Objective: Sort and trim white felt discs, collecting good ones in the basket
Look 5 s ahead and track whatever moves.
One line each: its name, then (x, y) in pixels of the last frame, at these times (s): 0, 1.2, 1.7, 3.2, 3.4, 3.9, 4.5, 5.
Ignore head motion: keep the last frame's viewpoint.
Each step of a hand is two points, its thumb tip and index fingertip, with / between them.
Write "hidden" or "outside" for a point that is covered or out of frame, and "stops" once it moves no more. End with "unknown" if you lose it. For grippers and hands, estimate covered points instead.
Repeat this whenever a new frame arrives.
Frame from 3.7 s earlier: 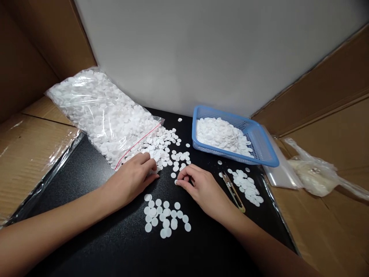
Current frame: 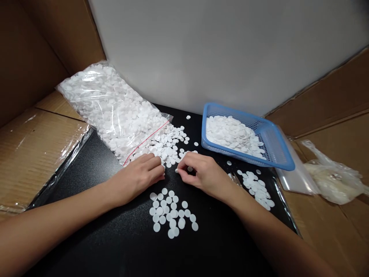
metal thread snips: (235, 180) (235, 180) (235, 180) (245, 195) (246, 187) (329, 197) (305, 190) (297, 191)
white felt disc: hidden hidden hidden (185, 200) (195, 212) (270, 184) (272, 178) (274, 182)
left hand: (165, 175)/(160, 180) (158, 160)/(163, 163) (165, 182)/(171, 186) (197, 204)/(183, 196) (210, 219)/(194, 205) (281, 189)/(274, 184) (275, 180)/(279, 181) (278, 184)/(281, 185)
right hand: (179, 171)/(180, 176) (180, 184)/(178, 189) (178, 183)/(173, 186) (243, 184)/(249, 185) (239, 188)/(245, 185) (308, 189)/(279, 184) (291, 190)/(279, 166) (287, 191)/(269, 169)

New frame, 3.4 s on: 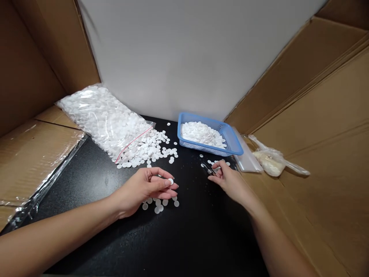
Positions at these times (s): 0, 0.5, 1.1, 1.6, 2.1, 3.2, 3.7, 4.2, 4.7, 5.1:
metal thread snips: (212, 170) (241, 160) (231, 160) (228, 162) (228, 164) (200, 173) (200, 172) (200, 173) (199, 174) (195, 170)
white felt disc: (171, 182) (219, 160) (222, 158) (222, 160) (222, 160) (159, 184) (158, 189) (158, 185) (157, 183) (155, 182)
left hand: (178, 180)/(171, 181) (225, 162)/(221, 160) (224, 159)/(225, 159) (225, 161)/(226, 160) (225, 161)/(226, 161) (161, 182)/(161, 185) (158, 185)/(157, 190) (155, 183)/(155, 187) (153, 182)/(153, 186) (151, 181)/(152, 183)
right hand: (210, 174)/(213, 172) (237, 159)/(226, 160) (232, 163)/(224, 149) (231, 164)/(220, 152) (229, 164)/(220, 154) (203, 174)/(198, 163) (200, 175)/(197, 161) (200, 175)/(197, 162) (201, 175)/(197, 164) (190, 178)/(185, 171)

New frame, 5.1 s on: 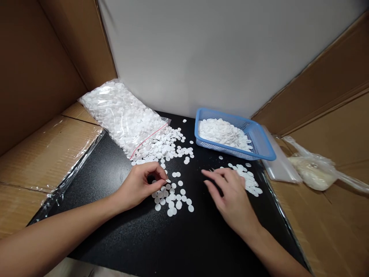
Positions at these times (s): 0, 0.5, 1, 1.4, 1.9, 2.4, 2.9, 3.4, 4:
metal thread snips: (213, 172) (226, 183) stops
white felt disc: (180, 183) (173, 178) (183, 171) (234, 167) hidden hidden hidden hidden hidden
left hand: (164, 179)/(165, 182) (157, 171)/(161, 173) (158, 172)/(164, 174) (156, 170)/(164, 171) (158, 175)/(169, 177) (168, 178)/(178, 176) (177, 183)/(177, 181) (170, 174)/(172, 175) (175, 181)/(181, 178)
right hand: (207, 180)/(201, 172) (178, 174)/(174, 179) (190, 167)/(187, 171) (238, 168)/(227, 164) (186, 175)/(175, 173) (183, 179)/(181, 182) (183, 177)/(179, 182) (174, 198)/(174, 201) (183, 181)/(183, 181)

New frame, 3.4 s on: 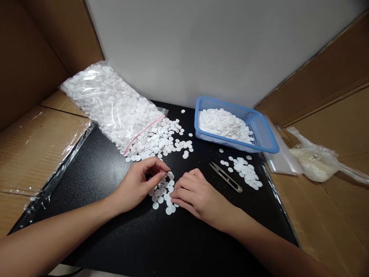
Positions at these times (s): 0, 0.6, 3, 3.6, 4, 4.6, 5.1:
white felt disc: (170, 174) (179, 179) hidden hidden hidden hidden hidden
left hand: (167, 172)/(169, 174) (173, 182)/(179, 178) unknown
right hand: (172, 197)/(172, 200) (181, 180)/(182, 181) unknown

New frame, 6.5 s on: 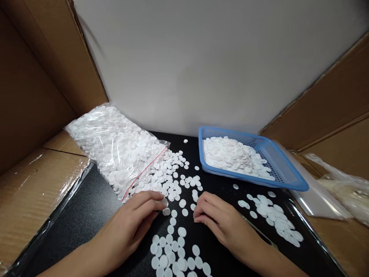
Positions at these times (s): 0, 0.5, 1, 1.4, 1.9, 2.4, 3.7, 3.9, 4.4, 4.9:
left hand: (153, 211)/(168, 210) (161, 236)/(184, 230) (155, 209)/(170, 208) (161, 242)/(186, 247) (155, 209)/(167, 205) (161, 240)/(171, 203) (163, 223)/(169, 239) (160, 215)/(170, 223) (158, 223)/(178, 227) (153, 204)/(160, 203)
right hand: (197, 210)/(197, 223) (199, 203)/(188, 205) (194, 203)/(184, 205) (189, 209)/(185, 216) (184, 212)/(178, 217) (174, 201)/(168, 201) (178, 225)/(188, 231) (188, 214)/(188, 222) (184, 222)/(178, 233) (178, 203)/(177, 207)

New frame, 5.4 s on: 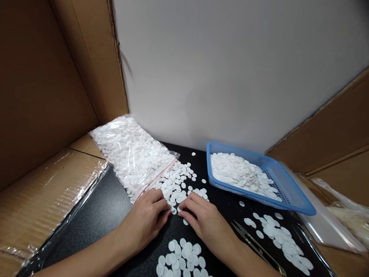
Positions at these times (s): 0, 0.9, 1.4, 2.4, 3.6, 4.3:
white felt disc: hidden hidden (181, 210) (178, 223) hidden hidden
left hand: (167, 209)/(170, 215) (174, 240)/(173, 249) (150, 205)/(160, 210) (157, 217)/(163, 220) (169, 227)/(169, 224) (159, 212)/(163, 212)
right hand: (183, 210)/(181, 215) (187, 233)/(191, 238) (185, 210)/(179, 210) (176, 223)/(178, 222) (185, 224)/(184, 232) (176, 216)/(174, 222)

